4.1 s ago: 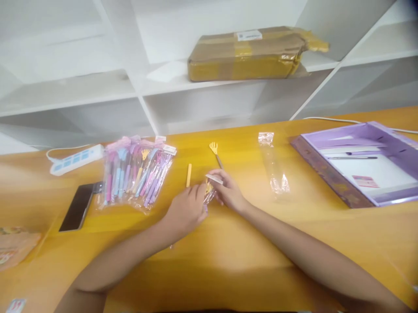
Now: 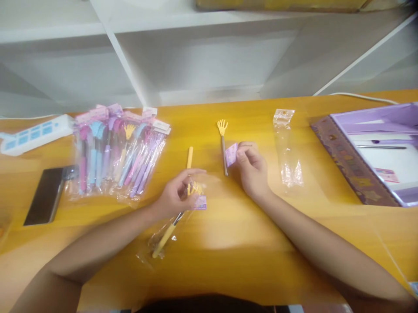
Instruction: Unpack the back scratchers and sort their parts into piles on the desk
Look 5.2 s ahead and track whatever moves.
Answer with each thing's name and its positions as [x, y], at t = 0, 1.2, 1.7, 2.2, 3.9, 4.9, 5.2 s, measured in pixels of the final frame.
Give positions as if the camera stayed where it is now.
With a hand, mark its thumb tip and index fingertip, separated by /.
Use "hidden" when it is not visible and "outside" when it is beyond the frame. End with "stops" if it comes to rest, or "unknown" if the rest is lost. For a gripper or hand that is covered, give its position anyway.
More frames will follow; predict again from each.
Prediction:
yellow claw back scratcher with metal shaft: [180, 215] [222, 200] [216, 190] [217, 184] [293, 132] [227, 145] [228, 143]
yellow handle grip: [164, 240] [193, 217] [191, 211] [199, 204] hidden [183, 163] [182, 162]
clear plastic bag: [175, 220] [262, 173] [332, 85] hidden [307, 147] stops
purple label card: [231, 155] hidden hidden hidden [197, 201] stops
left hand: [200, 197]/[201, 173] [202, 219]/[218, 217] [203, 215]/[216, 217] [203, 200]/[215, 204] unknown
right hand: [235, 152]/[233, 160] [341, 112]/[313, 139] [274, 137]/[267, 153] unknown

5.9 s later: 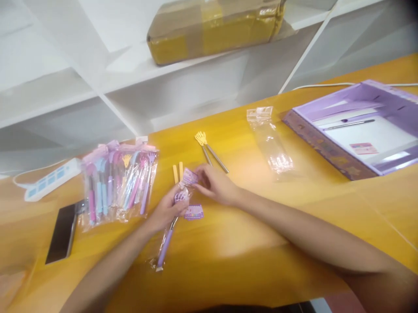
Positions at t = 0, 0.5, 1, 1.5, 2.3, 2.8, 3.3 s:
purple claw back scratcher with metal shaft: [174, 219] [174, 225] [174, 225] [174, 224] [167, 223] [204, 208] [200, 204]
purple handle grip: [165, 248] [161, 244] [161, 245] [160, 244] [145, 251] [186, 237] [183, 236]
clear plastic bag: [171, 226] [169, 230] [169, 227] [169, 225] [159, 227] [249, 139] [302, 94]
purple label card: [189, 177] [199, 186] [196, 184] [197, 184] [185, 212] stops
left hand: [187, 200]/[192, 185] [194, 209]/[196, 190] [194, 209]/[197, 187] [193, 207]/[197, 189] [184, 205]/[191, 195] [194, 235]/[206, 233] [194, 221]/[207, 222]
right hand: [194, 185]/[196, 175] [196, 191]/[193, 181] [202, 178]/[197, 169] [200, 179]/[201, 180] [188, 193]/[194, 193] [255, 115]/[243, 124] [289, 90]/[295, 93]

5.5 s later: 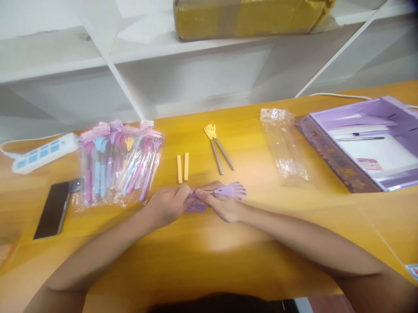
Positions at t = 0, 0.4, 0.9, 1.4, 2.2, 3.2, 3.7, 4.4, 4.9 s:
purple claw back scratcher with metal shaft: [219, 191] [223, 187] [318, 111] [249, 127] [222, 145] [224, 146] stops
purple handle grip: [189, 197] [188, 190] [121, 149] [169, 161] [179, 172] [178, 168] stops
black smartphone: [53, 210] [53, 210] [53, 210] [53, 210] [53, 210] [53, 210] [53, 210] [53, 201] [44, 217]
left hand: [194, 197]/[188, 199] [189, 192]/[183, 192] [138, 151]/[132, 152] [169, 172]/[172, 165] [177, 187]/[185, 168] [167, 171]/[172, 160] [162, 170]/[167, 160] [70, 202]/[47, 201] [65, 211]/[43, 219]
right hand: [194, 189]/[190, 207] [199, 188]/[215, 201] [306, 106]/[303, 130] [247, 116]/[248, 128] [222, 146]/[225, 145] [227, 140]/[224, 141] [227, 139]/[225, 141] [228, 141]/[225, 142] [231, 139]/[228, 140]

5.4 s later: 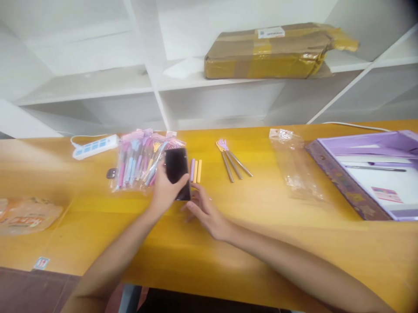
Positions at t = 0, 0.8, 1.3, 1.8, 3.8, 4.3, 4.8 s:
black smartphone: [178, 173] [200, 180] [201, 181] [201, 181] [198, 185] stops
left hand: [184, 174]/[170, 161] [194, 183]/[196, 173] stops
right hand: [187, 200]/[187, 185] [198, 193]/[197, 185] [197, 191]/[197, 186] [200, 193]/[198, 184] [196, 199]/[198, 191] [196, 200]/[197, 191] [195, 200]/[197, 187]

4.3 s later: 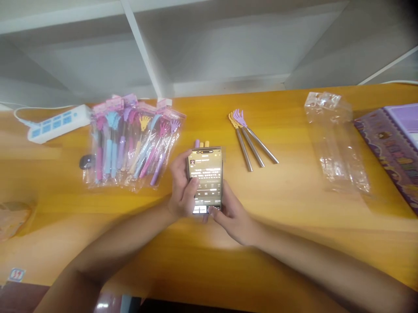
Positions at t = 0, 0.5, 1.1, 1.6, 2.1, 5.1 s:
left hand: [198, 182]/[190, 153] [199, 182]/[191, 156] [194, 181]/[191, 162] [195, 179]/[191, 159] [194, 179]/[189, 160] [182, 152]/[216, 148]
right hand: [205, 205]/[205, 189] [203, 205]/[203, 184] [201, 205]/[203, 179] [201, 205]/[204, 181] [201, 206]/[203, 181] [201, 215]/[194, 188]

